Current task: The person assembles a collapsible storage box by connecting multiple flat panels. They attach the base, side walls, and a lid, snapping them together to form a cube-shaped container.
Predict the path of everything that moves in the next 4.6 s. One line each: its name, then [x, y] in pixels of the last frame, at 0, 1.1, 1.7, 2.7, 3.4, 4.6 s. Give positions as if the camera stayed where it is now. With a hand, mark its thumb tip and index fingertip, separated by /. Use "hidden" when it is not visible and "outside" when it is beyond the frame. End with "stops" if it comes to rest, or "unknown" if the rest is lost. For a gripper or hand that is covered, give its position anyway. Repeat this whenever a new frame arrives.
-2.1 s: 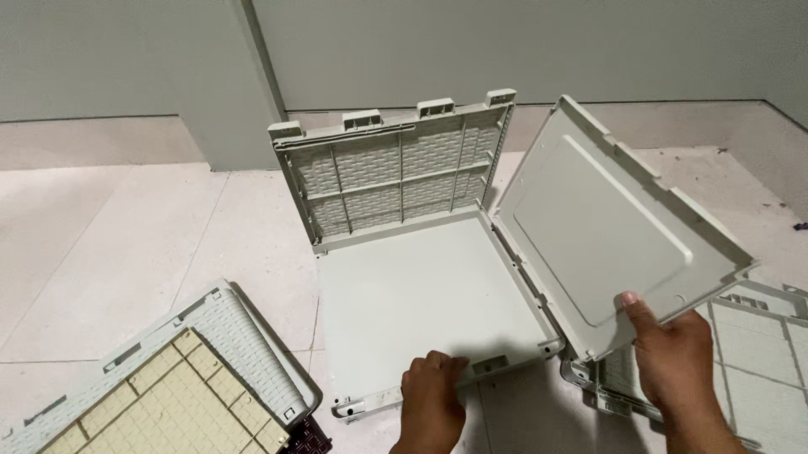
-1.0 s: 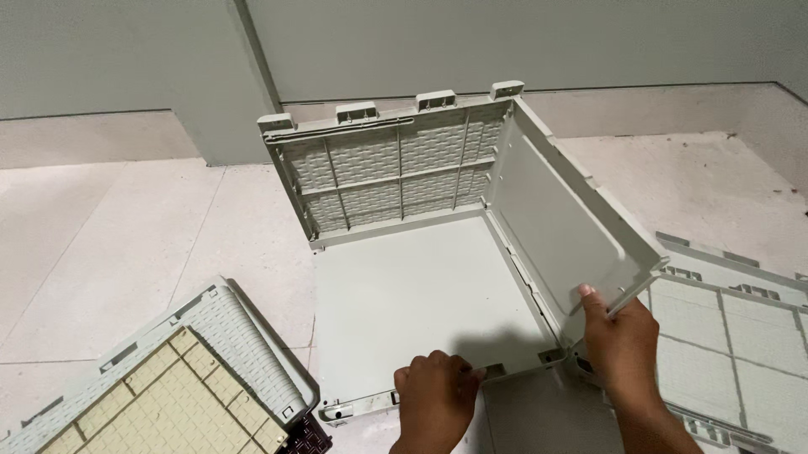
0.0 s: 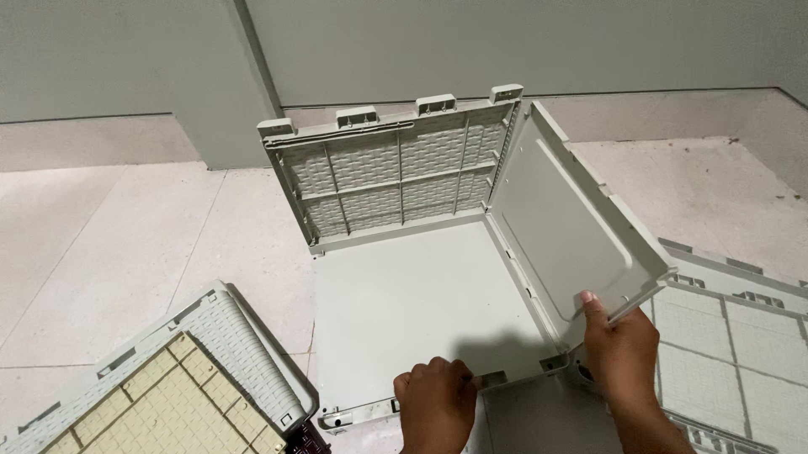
smooth grey plastic panel: [574, 232] [558, 228] [562, 224] [551, 225] [548, 231] [538, 235]
left hand: [470, 383]/[469, 381] [473, 388]/[467, 386] [474, 388]/[476, 382] [492, 182]/[480, 138] [494, 122]/[499, 98] [482, 142]/[508, 67]
right hand: [586, 299]/[589, 313] [576, 298]/[575, 320] [589, 296]/[581, 325] [566, 303]/[569, 317] [562, 302]/[573, 316] [548, 330]/[554, 357]

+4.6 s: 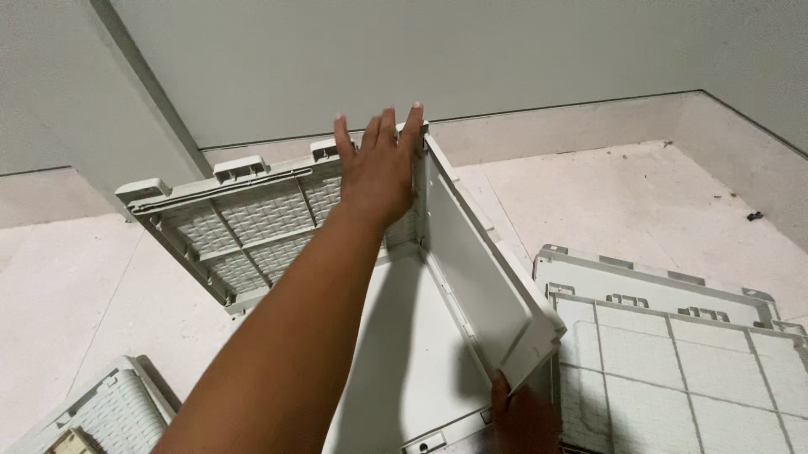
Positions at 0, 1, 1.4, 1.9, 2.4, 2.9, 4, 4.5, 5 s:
smooth grey plastic panel: [481, 267] [484, 266] [487, 266] [530, 270] [547, 240] [494, 249] [542, 268] [556, 283] [494, 269]
left hand: [397, 185]/[413, 106] [434, 436]/[436, 412] [436, 434]/[439, 422] [435, 438]/[438, 422] [446, 452]/[453, 420] [451, 447]/[454, 418] [435, 378]/[432, 372] [493, 393]/[494, 395] [520, 422]/[532, 423]
right hand: [497, 372]/[508, 399] [495, 379]/[508, 379] [505, 348]/[518, 378] [563, 353]/[562, 371] [617, 245]/[646, 255] [520, 208]/[546, 200] [602, 200]/[616, 205] [624, 358]/[648, 294] [578, 346]/[583, 255]

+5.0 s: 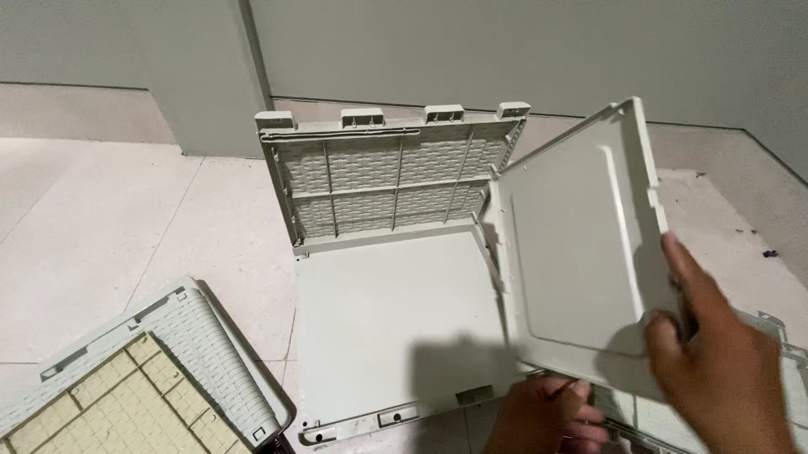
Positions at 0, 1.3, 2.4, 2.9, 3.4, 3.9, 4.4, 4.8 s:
smooth grey plastic panel: [576, 250] [563, 244] [556, 239] [564, 240] [561, 239] [561, 238] [554, 236] [548, 239]
left hand: [575, 390]/[583, 393] [523, 400]/[521, 383] [534, 389]/[540, 351] [537, 383]/[539, 355] [544, 386]/[538, 344] [549, 368]/[519, 309] [505, 273]/[503, 242] [488, 121]/[507, 74]
right hand: [659, 324]/[679, 244] [625, 249]/[609, 189] [614, 247]/[594, 185] [609, 282]/[635, 227] [596, 302]/[602, 329] [584, 306]/[594, 354] [575, 307]/[582, 334] [557, 317]/[569, 315]

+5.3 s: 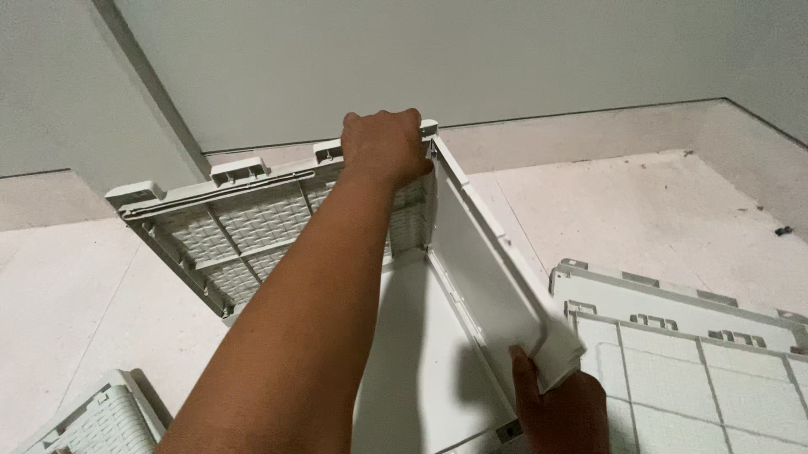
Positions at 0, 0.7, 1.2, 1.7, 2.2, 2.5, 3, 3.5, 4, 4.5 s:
grey wicker-pattern panel with tabs: [701, 401] [701, 401] [701, 401] [701, 401] [701, 401] [701, 401] [714, 427] [716, 428] outside outside
left hand: [426, 169]/[406, 144] [411, 155]/[398, 129] [430, 221]/[440, 158] [517, 433]/[502, 392] [513, 432]/[501, 394] [516, 439]/[498, 389] outside/[586, 449] outside/[583, 442] [698, 453]/[674, 394] outside
right hand: [512, 354]/[533, 379] [507, 383]/[524, 383] [505, 398]/[500, 398] [516, 394]/[517, 387] [515, 398]/[513, 397] [521, 408]/[516, 399] outside outside outside outside

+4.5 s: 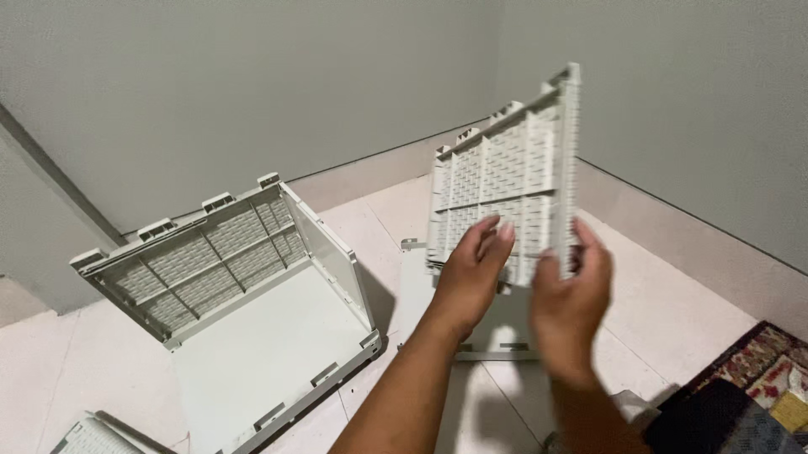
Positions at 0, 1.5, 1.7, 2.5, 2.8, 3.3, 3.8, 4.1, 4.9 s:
grey wicker-pattern panel with tabs: [502, 195] [345, 294] [317, 300] [302, 238] [305, 188] [239, 287] [268, 336] [283, 336] [301, 345]
left hand: [510, 232]/[493, 221] [208, 394]/[229, 342] [176, 415]/[201, 361] [186, 397]/[212, 349] [117, 402]/[100, 376] [78, 372]/[3, 306] [113, 420]/[126, 409] [135, 417]/[145, 400] [169, 421]/[175, 416]
right hand: [545, 255]/[570, 226] [478, 303]/[481, 287] [453, 309]/[458, 290] [364, 267]/[371, 245] [323, 200]/[344, 164] [201, 287]/[199, 255] [337, 235]/[328, 203] [387, 312]/[407, 289] [374, 319]/[378, 329]

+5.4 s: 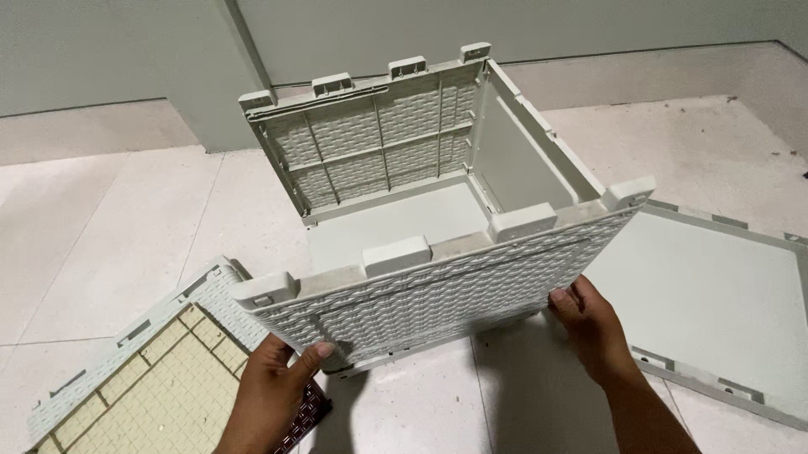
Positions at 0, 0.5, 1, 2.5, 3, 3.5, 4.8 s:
left hand: [331, 341]/[328, 339] [323, 338]/[319, 330] [327, 342]/[320, 337] [331, 371]/[326, 360] [335, 368]/[325, 358] [330, 367]/[323, 365] [420, 233]/[418, 183]
right hand: [556, 291]/[556, 300] [551, 295]/[556, 312] [553, 290]/[556, 307] [547, 297]/[546, 298] [547, 298]/[549, 292] [545, 298]/[551, 289] [547, 275]/[558, 257]

